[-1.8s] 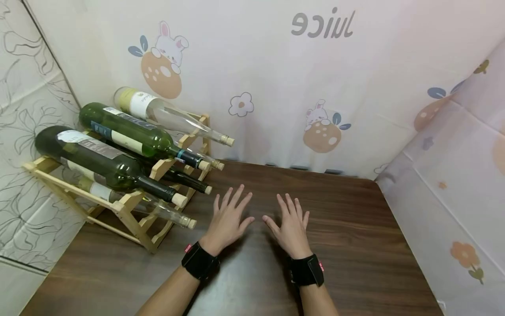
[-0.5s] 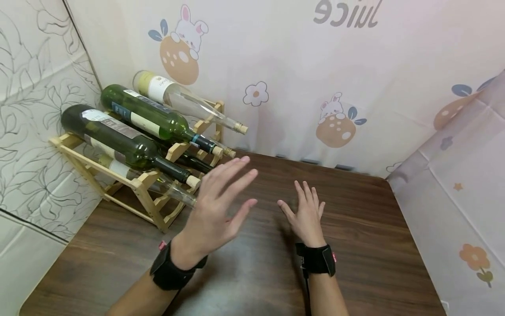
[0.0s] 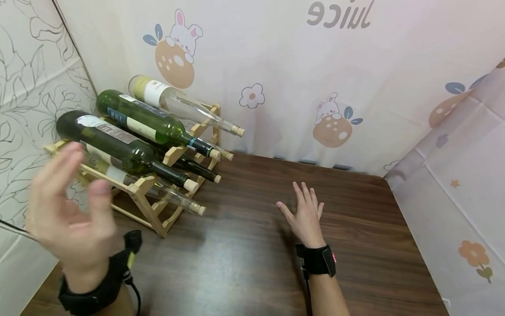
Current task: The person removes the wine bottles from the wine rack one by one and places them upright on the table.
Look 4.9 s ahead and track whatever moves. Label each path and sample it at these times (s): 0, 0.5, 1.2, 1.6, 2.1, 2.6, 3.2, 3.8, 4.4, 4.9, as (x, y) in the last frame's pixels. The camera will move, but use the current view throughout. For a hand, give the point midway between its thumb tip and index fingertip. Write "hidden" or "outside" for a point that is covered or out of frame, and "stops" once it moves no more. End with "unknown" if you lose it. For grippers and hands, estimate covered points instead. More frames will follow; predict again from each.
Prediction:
left hand: (96, 168) outside (56, 161) (59, 159) (64, 163) (62, 163) (66, 162) stops

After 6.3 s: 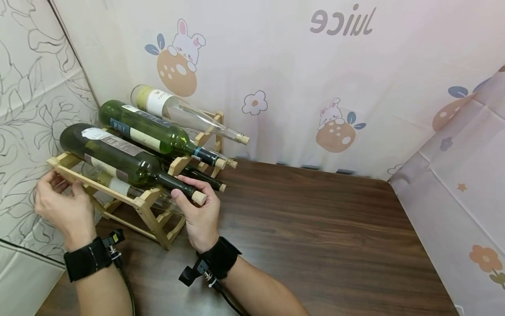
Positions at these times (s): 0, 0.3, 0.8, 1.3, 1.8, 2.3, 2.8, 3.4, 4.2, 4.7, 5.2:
dark olive wine bottle: (123, 159) (124, 159) (128, 160) (142, 163) (174, 157) (218, 148) (250, 147) (280, 146) (303, 149) (311, 152) (315, 156)
right hand: (184, 187) (184, 187) (188, 187) (210, 189) (251, 185) (291, 181) (320, 183) (344, 187) (360, 187) (363, 186) (363, 183)

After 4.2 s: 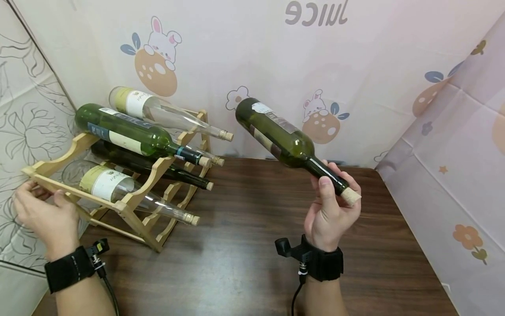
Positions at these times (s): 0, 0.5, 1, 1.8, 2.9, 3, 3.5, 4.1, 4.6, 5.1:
dark olive wine bottle: (285, 142) (294, 144) (298, 148) (308, 154) (321, 159) (323, 159) (328, 159) (339, 162) (345, 166) (352, 166)
right hand: (339, 176) (343, 175) (344, 172) (352, 169) (360, 158) (361, 157) (364, 152) (375, 149) (381, 146) (385, 141)

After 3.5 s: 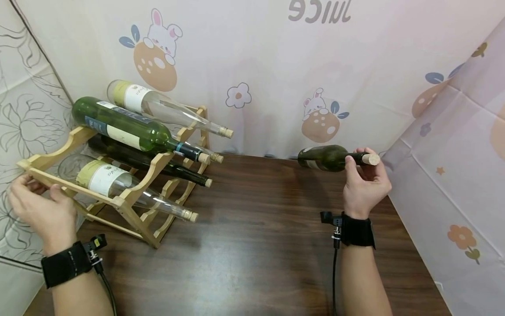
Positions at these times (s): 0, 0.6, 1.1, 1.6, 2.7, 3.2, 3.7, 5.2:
dark olive wine bottle: (328, 158) (339, 162) (346, 166) stops
right hand: (365, 152) (375, 149) (381, 146) (385, 141) (387, 130) (383, 129) (384, 130) (383, 136)

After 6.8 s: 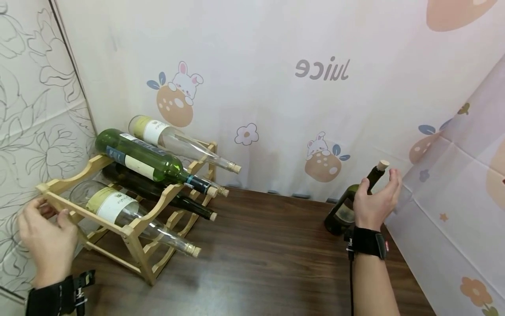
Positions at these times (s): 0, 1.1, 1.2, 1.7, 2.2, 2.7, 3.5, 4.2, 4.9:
right hand: (389, 173) (322, 181) (318, 182) (299, 187) (281, 189) (265, 190) (249, 193) (239, 192) (224, 191)

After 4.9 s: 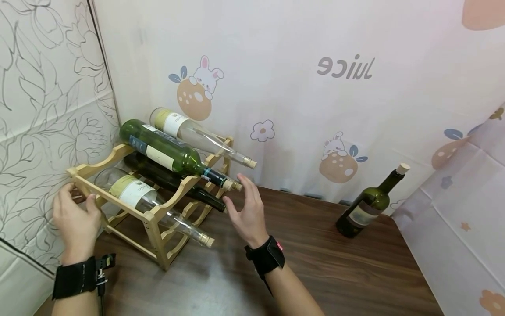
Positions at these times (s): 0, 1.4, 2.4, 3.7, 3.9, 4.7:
green wine bottle with blue label: (169, 152) (170, 151) (171, 152) (191, 160) (196, 161) (213, 168)
right hand: (239, 186) (220, 175) (220, 175) (248, 181) (253, 181) (274, 186)

